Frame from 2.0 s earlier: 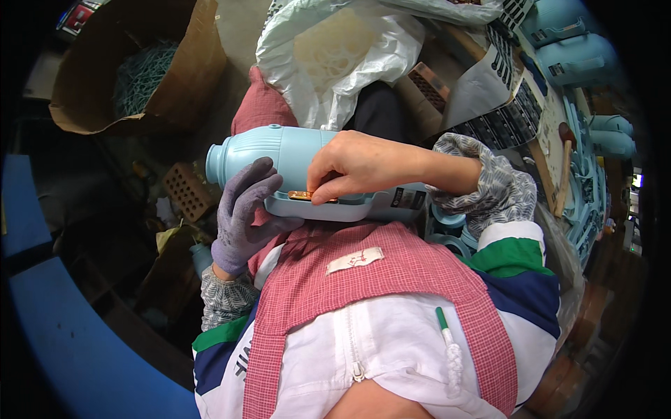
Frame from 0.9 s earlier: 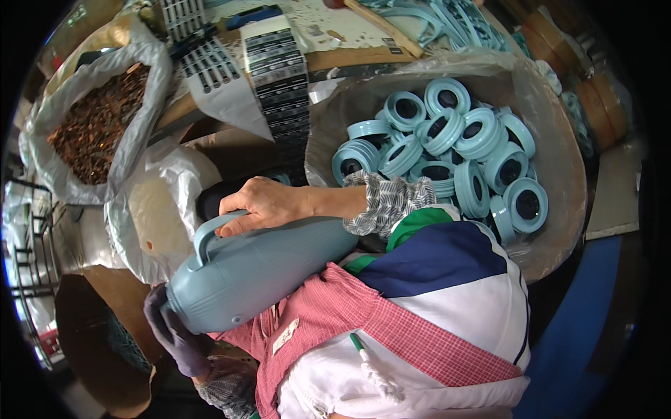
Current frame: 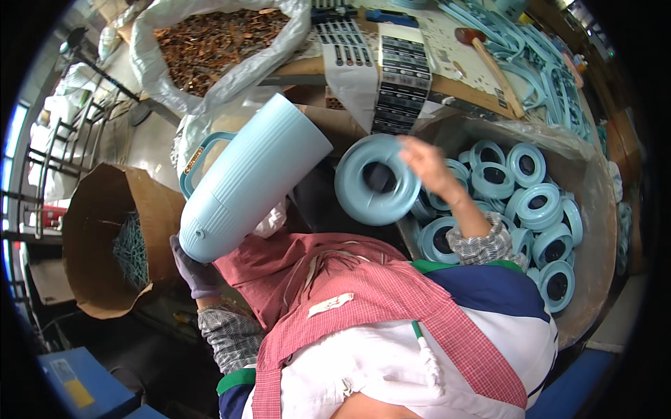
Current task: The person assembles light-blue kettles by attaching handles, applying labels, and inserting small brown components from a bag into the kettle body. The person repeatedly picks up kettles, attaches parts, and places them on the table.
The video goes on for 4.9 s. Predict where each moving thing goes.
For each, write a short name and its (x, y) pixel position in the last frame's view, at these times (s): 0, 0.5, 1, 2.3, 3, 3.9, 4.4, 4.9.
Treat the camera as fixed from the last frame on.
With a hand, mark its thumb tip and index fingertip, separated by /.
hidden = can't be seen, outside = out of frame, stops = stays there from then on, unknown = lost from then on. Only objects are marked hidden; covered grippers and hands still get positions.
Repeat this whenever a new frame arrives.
light-blue kettle body: (255, 176) (190, 238) (233, 216) (233, 227) (257, 283) (207, 347) (166, 392) (92, 246)
light-blue kettle body: (232, 371) (232, 371) (232, 371) (232, 371) (232, 371) (232, 371) (232, 371) (223, 359)
round blue base cap: (377, 179) (314, 279) (229, 163) hidden hidden hidden hidden hidden
blue arched carrying handle: hidden hidden hidden (532, 63) (184, 195) (198, 212) (190, 260) (157, 198)
left hand: (174, 239)/(189, 231) (163, 317)/(170, 300) (191, 283)/(203, 270) (203, 252)/(192, 263) (279, 354)/(226, 311) (227, 272)/(240, 261) (222, 314)/(210, 301) (176, 296)/(170, 289)
right hand: (399, 169)/(394, 161) (346, 278)/(316, 268) (278, 197)/(262, 162) (513, 71)/(513, 73) (240, 224)/(232, 220) (295, 227)/(272, 215) (235, 238)/(205, 226) (240, 64)/(244, 79)

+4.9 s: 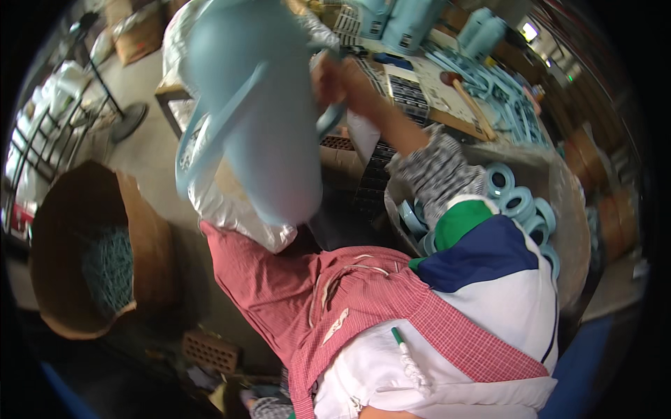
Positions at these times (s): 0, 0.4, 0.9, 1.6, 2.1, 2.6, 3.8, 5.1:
light-blue kettle body: (257, 105) (414, 19) (436, 29) (453, 42) stops
light-blue kettle body: (242, 391) (227, 380) (208, 365) (190, 251) (119, 242) (145, 225) (249, 266) (296, 193)
rectangular black label: hidden hidden hidden hidden (405, 89) (408, 92) (330, 274) hidden
left hand: (187, 293)/(177, 285) (178, 270)/(163, 272) (154, 309)/(140, 326) (133, 248)/(129, 233) (64, 218)/(39, 199) (42, 181)/(49, 186) (147, 233)/(157, 223) (348, 176)/(332, 121)
right hand: (339, 65)/(326, 80) (444, 11)/(445, 12) (452, 33)/(466, 34) (404, 85)/(403, 83) (403, 87)/(404, 79) (402, 91)/(401, 86) (280, 194)/(279, 192) (334, 161)/(323, 160)

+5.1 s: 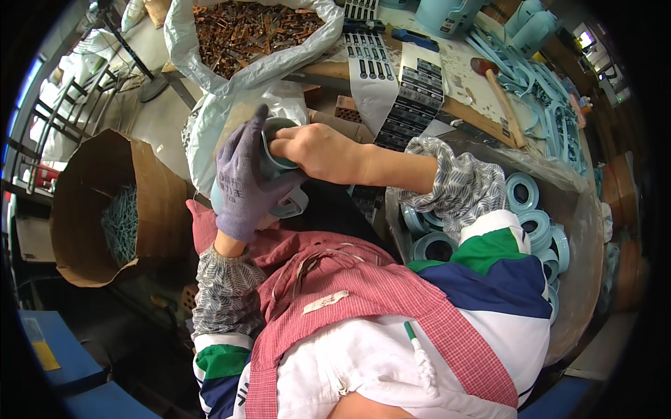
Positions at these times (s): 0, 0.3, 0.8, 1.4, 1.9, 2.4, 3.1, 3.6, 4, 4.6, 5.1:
light-blue kettle body: (262, 183) (279, 195) (244, 187) (251, 224) (250, 229) (256, 229) (255, 265) (286, 248) (302, 239) (301, 248) (306, 239)
small copper-brown trim strip: hidden hidden hidden hidden hidden hidden hidden (282, 30) (245, 195) (255, 212) (269, 213)
narrow black sticker: hidden hidden (358, 65) (292, 133) (224, 221) (232, 206) hidden hidden hidden hidden hidden
left hand: (301, 172)/(273, 117) (272, 198)/(282, 155) (133, 130)/(136, 120) (202, 204)/(183, 178) (203, 204)/(198, 184) (223, 220)/(199, 183) (211, 252)/(208, 241) (244, 238)/(242, 225) (244, 207)/(237, 194) (255, 226)/(256, 216) (258, 219)/(258, 219)
right hand: (290, 154)/(277, 154) (300, 192)/(288, 193) (359, 60)/(359, 56) (316, 119)/(319, 115) (229, 214)/(233, 210) (230, 213)/(236, 200) (236, 63)/(234, 59) (285, 34)/(290, 33) (253, 196)/(250, 190) (271, 206)/(271, 201) (249, 98)/(252, 99)

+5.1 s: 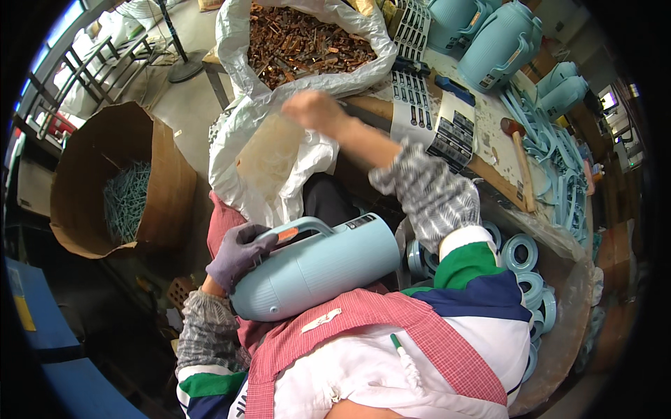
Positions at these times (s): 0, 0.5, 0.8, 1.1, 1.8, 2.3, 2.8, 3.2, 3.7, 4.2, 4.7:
light-blue kettle body: (317, 267) (295, 259) (291, 273) (286, 276) (282, 272) (286, 273) (287, 268) (286, 269) (311, 254) (397, 192) (390, 163)
wooden-handled mallet: (521, 159) (521, 159) (521, 159) (521, 159) (521, 159) (521, 159) (521, 159) (521, 159) (521, 159) (521, 159) (441, 87)
small copper-brown trim strip: (286, 235) hidden hidden hidden hidden hidden hidden hidden hidden (408, 134) (396, 111)
small copper-brown trim strip: hidden hidden (264, 238) (274, 282) (281, 301) (281, 291) (282, 296) (284, 297) hidden hidden hidden
rectangular black label: (359, 222) (359, 255) (359, 274) (358, 277) hidden hidden (365, 276) (370, 260) (376, 240) hidden hidden
left hand: (275, 239)/(274, 237) (266, 286)/(262, 261) (279, 307)/(255, 278) (278, 310)/(258, 290) (290, 317)/(268, 290) (268, 306)/(265, 292) (290, 314)/(268, 289) (288, 315)/(266, 289) (282, 288)/(276, 267) (312, 136)/(317, 128) (299, 117)/(309, 98)
right hand: (290, 115)/(291, 116) (292, 69)/(301, 63) (279, 241)/(274, 236) (283, 291)/(280, 279) (294, 300)/(293, 294) (291, 295)/(284, 288) (298, 301)/(289, 290) (300, 305)/(294, 293) (309, 286)/(300, 263) (478, 122)/(482, 120) (434, 107)/(441, 97)

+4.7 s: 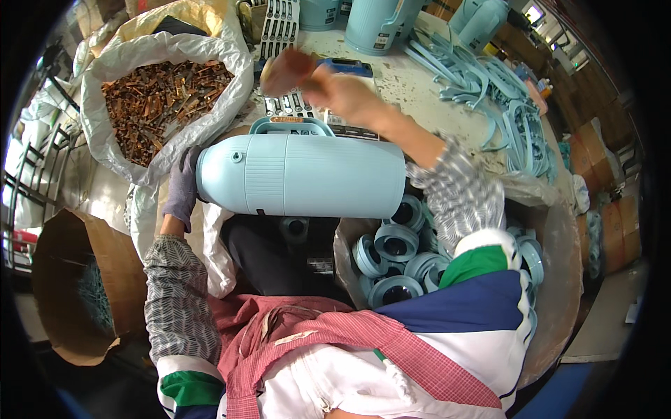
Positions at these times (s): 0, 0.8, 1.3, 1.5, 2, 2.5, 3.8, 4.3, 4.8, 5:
light-blue kettle body: (299, 176) (243, 233) (172, 292) (185, 289) (167, 312) (205, 321) (209, 348) (207, 378) (204, 382) (190, 363)
round blue base cap: (396, 243) (393, 246) (270, 312) (180, 272) (196, 230) hidden hidden hidden hidden hidden
blue arched carrying handle: hidden hidden hidden hidden hidden hidden (143, 213) (155, 265) (146, 259) (131, 359)
wooden-handled mallet: (304, 82) (445, 126) stops
narrow black sticker: (261, 212) (204, 304) (182, 347) (194, 351) hidden hidden hidden hidden hidden hidden
left hand: (192, 171)/(193, 148) (135, 244)/(144, 234) (134, 356)/(136, 343) (143, 357)/(145, 343) (144, 353)/(134, 338) (132, 346)/(124, 320) (239, 383)/(215, 378) (186, 335)/(192, 320) (177, 331)/(186, 320) (172, 358)/(165, 341)
right hand: (310, 105)/(320, 88) (397, 244)/(400, 226) (277, 297)/(264, 279) (210, 264)/(199, 239) (205, 246)/(197, 228) (398, 101)/(402, 96) (204, 267)/(207, 272) (224, 291)/(218, 288) (225, 279)/(219, 285) (186, 291)/(173, 278)

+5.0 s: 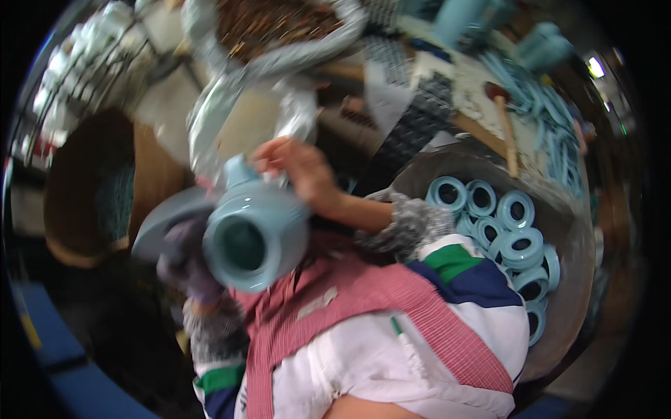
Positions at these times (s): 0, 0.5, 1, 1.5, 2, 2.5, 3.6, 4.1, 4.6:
light-blue kettle body: (257, 228) outside (463, 16) (462, 23) stops
light-blue kettle body: hidden hidden hidden hidden (224, 368) (237, 365) (256, 189) (256, 188) (213, 192)
blue arched carrying handle: (163, 222) (364, 8) hidden hidden hidden hidden hidden hidden hidden
rectangular black label: hidden hidden hidden hidden hidden (410, 91) (298, 224) stops
left hand: (218, 234)/(217, 213) (209, 191)/(214, 163) (222, 200)/(224, 183) (225, 198)/(228, 183) (211, 317)/(207, 316) (239, 372)/(241, 375) (260, 161)/(255, 161) (212, 151)/(206, 151) (118, 188)/(113, 178)
right hand: (276, 160)/(261, 149) outside (467, 1)/(487, 5) (434, 74)/(438, 65) (453, 65)/(453, 62) (415, 86)/(412, 79) (297, 220)/(291, 202) (290, 223)/(286, 203) (280, 151)/(279, 148)

